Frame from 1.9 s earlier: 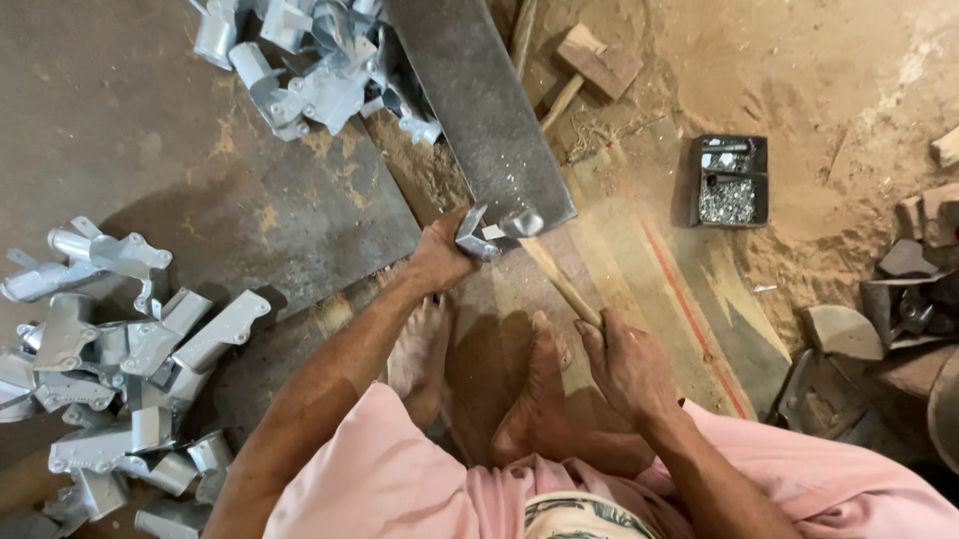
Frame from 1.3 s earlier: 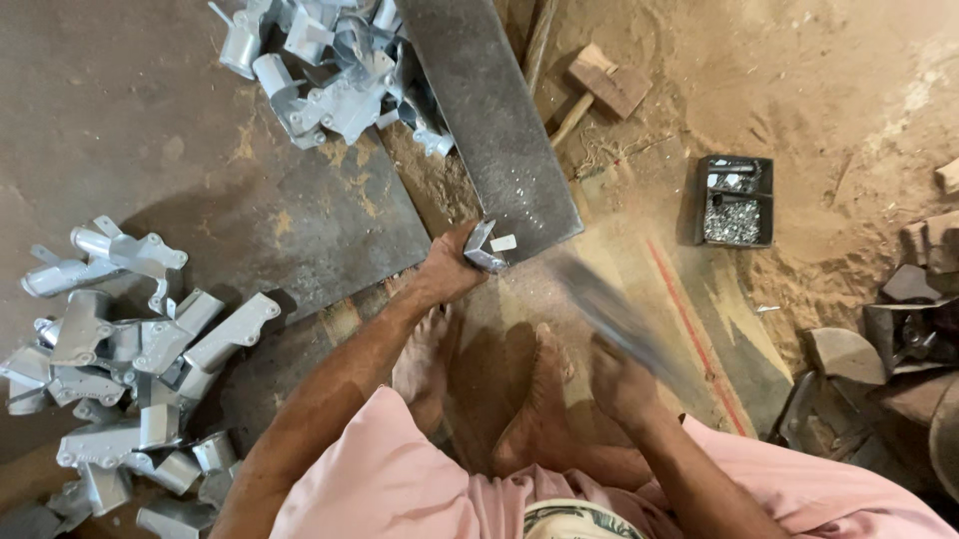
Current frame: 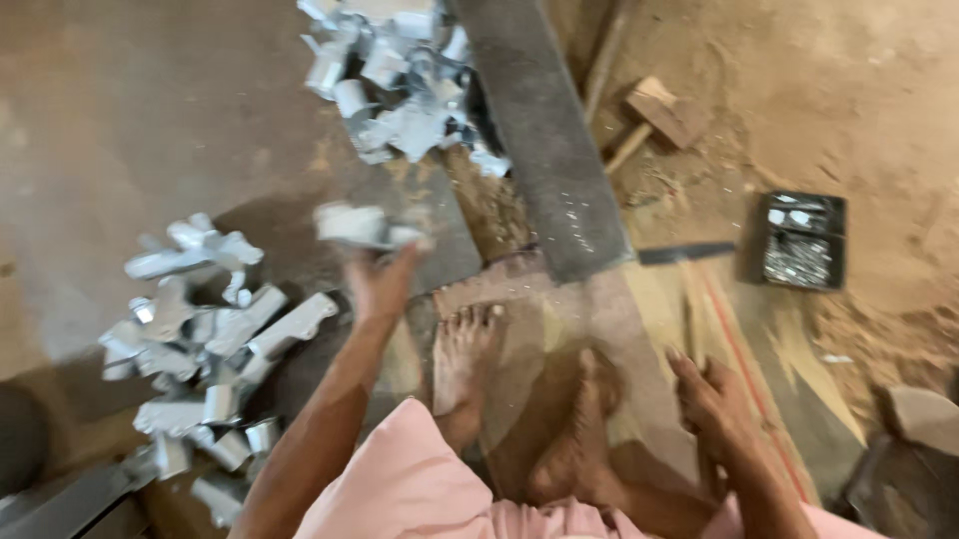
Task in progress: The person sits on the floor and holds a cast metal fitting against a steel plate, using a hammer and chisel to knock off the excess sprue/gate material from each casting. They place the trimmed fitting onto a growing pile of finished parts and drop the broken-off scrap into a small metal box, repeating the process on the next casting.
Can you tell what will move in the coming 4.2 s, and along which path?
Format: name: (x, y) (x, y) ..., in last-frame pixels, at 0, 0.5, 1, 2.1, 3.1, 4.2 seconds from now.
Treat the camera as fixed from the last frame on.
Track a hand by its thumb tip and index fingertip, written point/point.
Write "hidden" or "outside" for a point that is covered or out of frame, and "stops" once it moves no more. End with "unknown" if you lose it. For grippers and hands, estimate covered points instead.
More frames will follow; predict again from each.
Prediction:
wooden-handled steel hammer: (692, 307) (691, 318) (691, 318) (691, 318) (696, 317) (609, 307)
silver metal fitting: (367, 228) (299, 328) stops
silver metal fitting: (361, 120) (361, 120) (312, 150) (429, 270) (536, 269) (535, 269)
left hand: (414, 242)/(398, 228) (384, 206)/(365, 184) (333, 177)/(295, 151) (457, 293)/(449, 261) (543, 292)/(541, 263) (538, 290)/(533, 258)
right hand: (676, 354)/(685, 383) (700, 352)/(689, 346) (689, 351)/(680, 357) (560, 264)/(569, 259) (718, 379)/(716, 396) (638, 371)/(659, 373)

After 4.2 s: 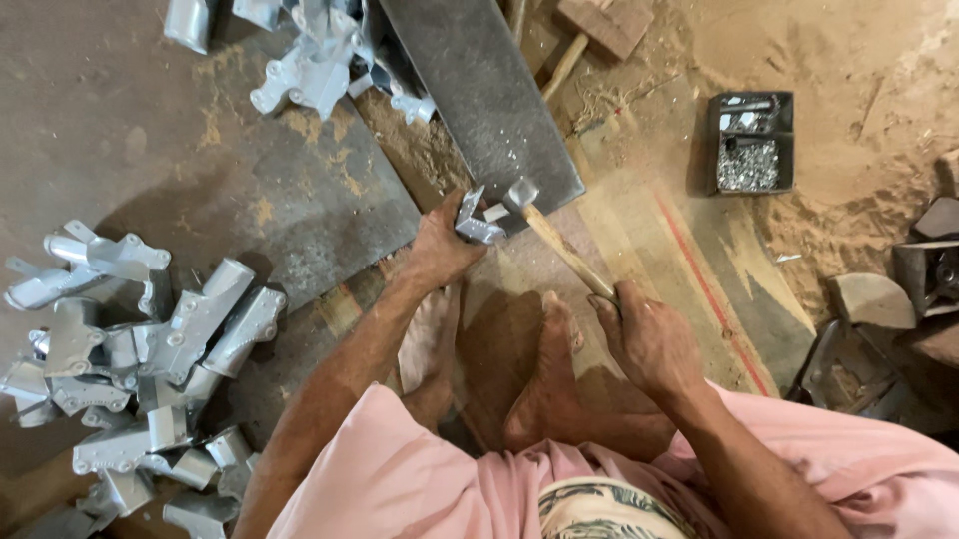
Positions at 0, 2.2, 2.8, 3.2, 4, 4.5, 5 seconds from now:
wooden-handled steel hammer: (562, 247) (635, 225) (624, 244) (624, 244) (624, 244) (624, 244) (664, 232)
silver metal fitting: (478, 219) (337, 179) (80, 243) stops
silver metal fitting: (303, 79) (303, 79) (303, 79) (277, 96) (329, 224) (422, 211) (456, 214)
left hand: (486, 240)/(476, 205) (368, 219)/(310, 177) (260, 194)/(219, 142) (285, 114)/(246, 97) (355, 249)/(302, 216) (445, 238)/(430, 209) (484, 237)/(469, 207)
right hand: (598, 307)/(620, 305) (651, 272)/(642, 299) (662, 274)/(650, 259) (644, 282)/(633, 282) (505, 203)/(514, 199) (605, 207)/(594, 199) (655, 268)/(676, 272)

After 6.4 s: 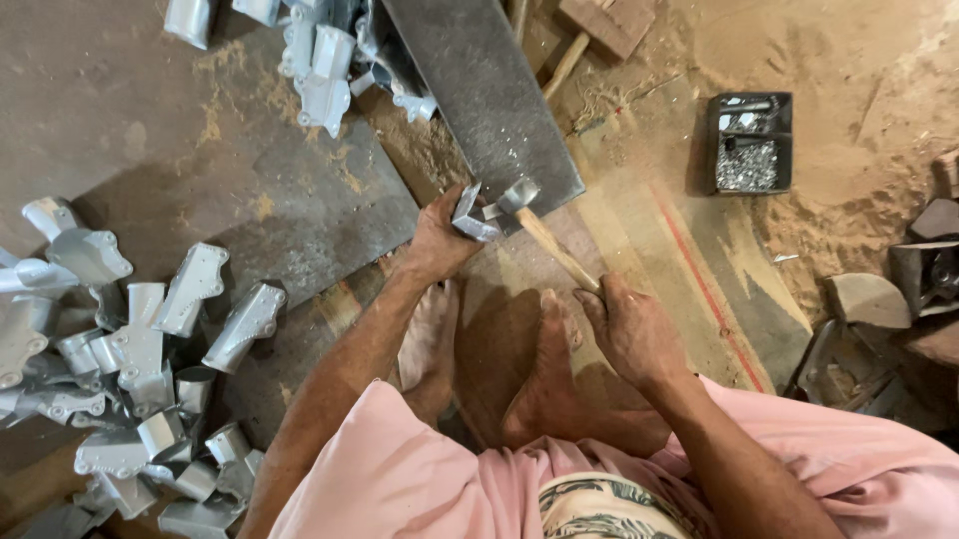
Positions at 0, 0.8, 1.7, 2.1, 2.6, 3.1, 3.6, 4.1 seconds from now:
wooden-handled steel hammer: (551, 247) (551, 237) (598, 227) (618, 232) (626, 216) (658, 232) stops
silver metal fitting: (475, 216) (476, 213) (447, 196) (505, 185) (440, 197) (271, 301) stops
silver metal fitting: (189, 18) (189, 18) (189, 18) (189, 18) (189, 18) (189, 18) outside (235, 168)
left hand: (491, 233)/(483, 206) (492, 229)/(482, 197) (474, 221)/(437, 172) (517, 207)/(502, 154) (449, 221)/(416, 169) (194, 153)/(163, 112) (226, 53)/outside (270, 195)/(271, 158)
right hand: (587, 299)/(610, 297) (585, 298)/(606, 294) (614, 270)/(625, 275) (621, 274)/(629, 269) (632, 269)/(637, 273) (677, 262)/(665, 247) (647, 290)/(638, 288) (597, 240)/(592, 242)

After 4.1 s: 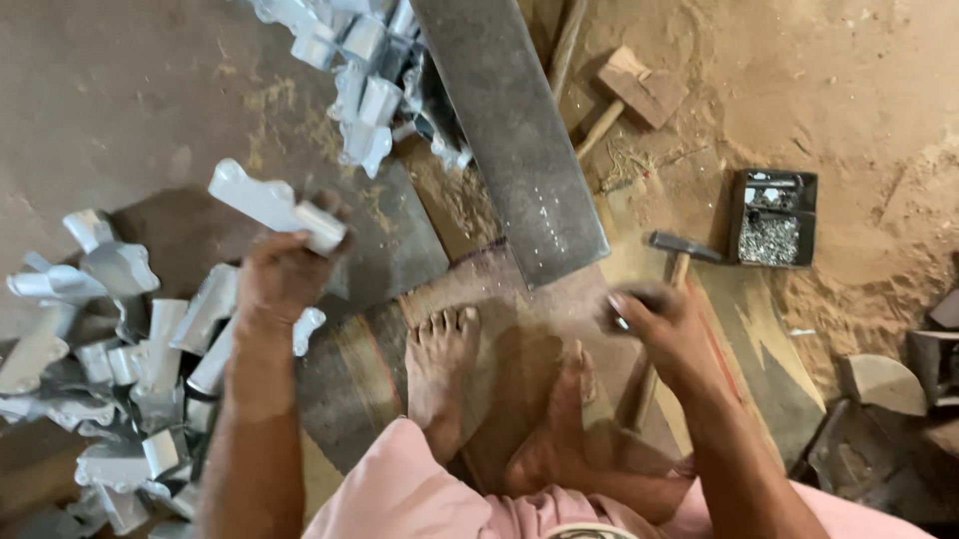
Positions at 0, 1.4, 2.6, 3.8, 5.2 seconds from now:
wooden-handled steel hammer: (674, 287) (690, 289) (615, 317) (594, 311) (625, 291)
silver metal fitting: (277, 207) (499, 265) (504, 265) (508, 263) (480, 235)
left hand: (305, 230)/(309, 193) (508, 287)/(507, 261) (511, 281)/(507, 246) (510, 277)/(508, 244) (500, 265)/(479, 222)
right hand: (618, 301)/(612, 301) (685, 331)/(695, 345) (622, 359)/(635, 353) (616, 358)/(633, 359) (646, 341)/(652, 349)

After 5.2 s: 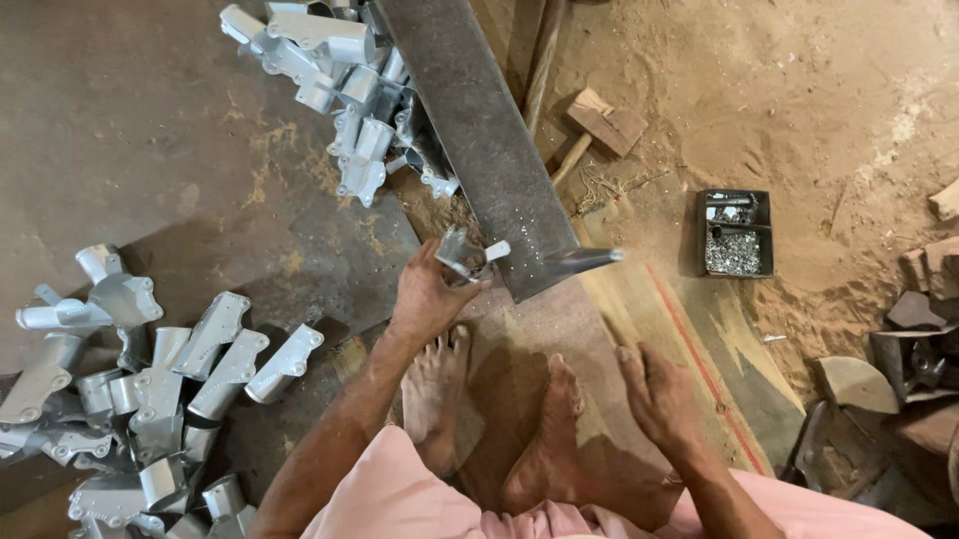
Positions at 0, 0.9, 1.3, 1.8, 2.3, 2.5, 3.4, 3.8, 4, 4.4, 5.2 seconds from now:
wooden-handled steel hammer: (599, 299) (635, 295) (629, 311) (629, 311) (629, 311) (629, 311) (639, 318) (663, 307) (613, 311) (579, 323) (572, 324)
silver metal fitting: (466, 256) (437, 272) (179, 305) (158, 267) stops
silver metal fitting: (364, 162) (364, 162) (364, 162) (368, 162) (351, 302) (363, 283) (482, 284) (495, 292) stops
left hand: (486, 286)/(465, 247) (456, 297)/(426, 264) (250, 361)/(210, 328) (379, 221)/(356, 183) (366, 315)/(341, 270) (378, 312)/(331, 258) (490, 308)/(492, 282) (496, 319)/(498, 291) (498, 315)/(496, 287) (494, 317)/(497, 289) (492, 312)/(494, 278)
right hand: (626, 352)/(633, 361) (642, 348)/(642, 378) (682, 338)/(676, 336) (644, 349)/(638, 351) (584, 312)/(578, 308) (533, 290)/(531, 284) (647, 365)/(668, 356) (674, 350)/(687, 368) (640, 374)/(653, 382) (606, 380)/(620, 378) (600, 376)/(616, 372)

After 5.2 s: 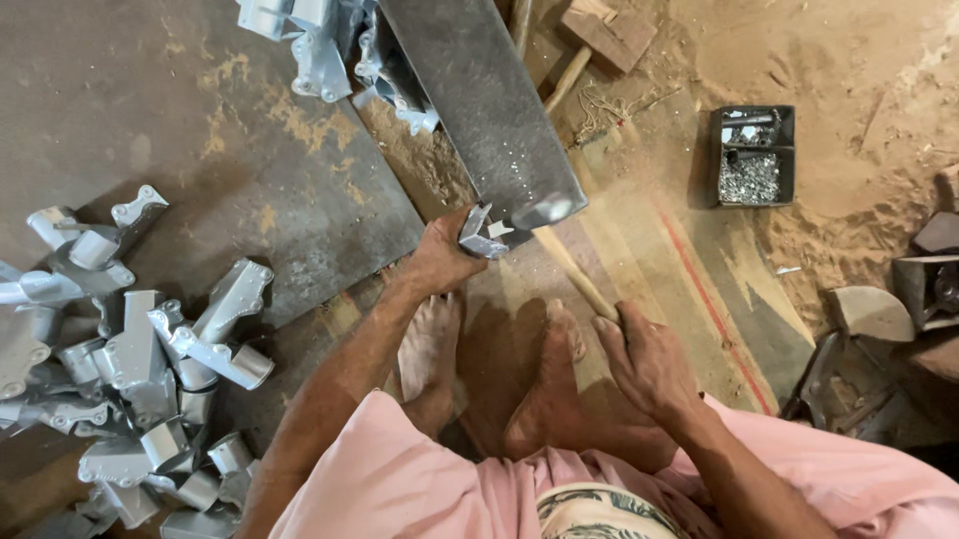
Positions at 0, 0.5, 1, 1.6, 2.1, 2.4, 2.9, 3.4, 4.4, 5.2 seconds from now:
wooden-handled steel hammer: (569, 266) (596, 289) (686, 244) (601, 233) (649, 253) (649, 253) (649, 253) (649, 253) (676, 241) (569, 258)
silver metal fitting: (482, 234) (475, 230) (496, 199) (458, 210) (234, 409) stops
silver metal fitting: (318, 52) (318, 52) (318, 52) (318, 52) (318, 52) (318, 52) (223, 83) (353, 206) (467, 222) (468, 225)
left hand: (484, 257)/(485, 220) (489, 257)/(486, 213) (510, 223)/(491, 167) (472, 231)/(442, 183) (195, 329)/(160, 300) (292, 161)/(251, 128) (215, 105)/(191, 77) (365, 241)/(320, 177) (486, 243)/(481, 216) (488, 247)/(486, 220)
right hand: (600, 319)/(617, 314) (596, 314)/(609, 307) (664, 299)/(661, 297) (622, 288)/(629, 300) (673, 282)/(657, 301) (577, 352)/(563, 354) (603, 323)/(598, 318) (520, 225)/(518, 219) (677, 281)/(698, 287) (600, 308)/(608, 302)

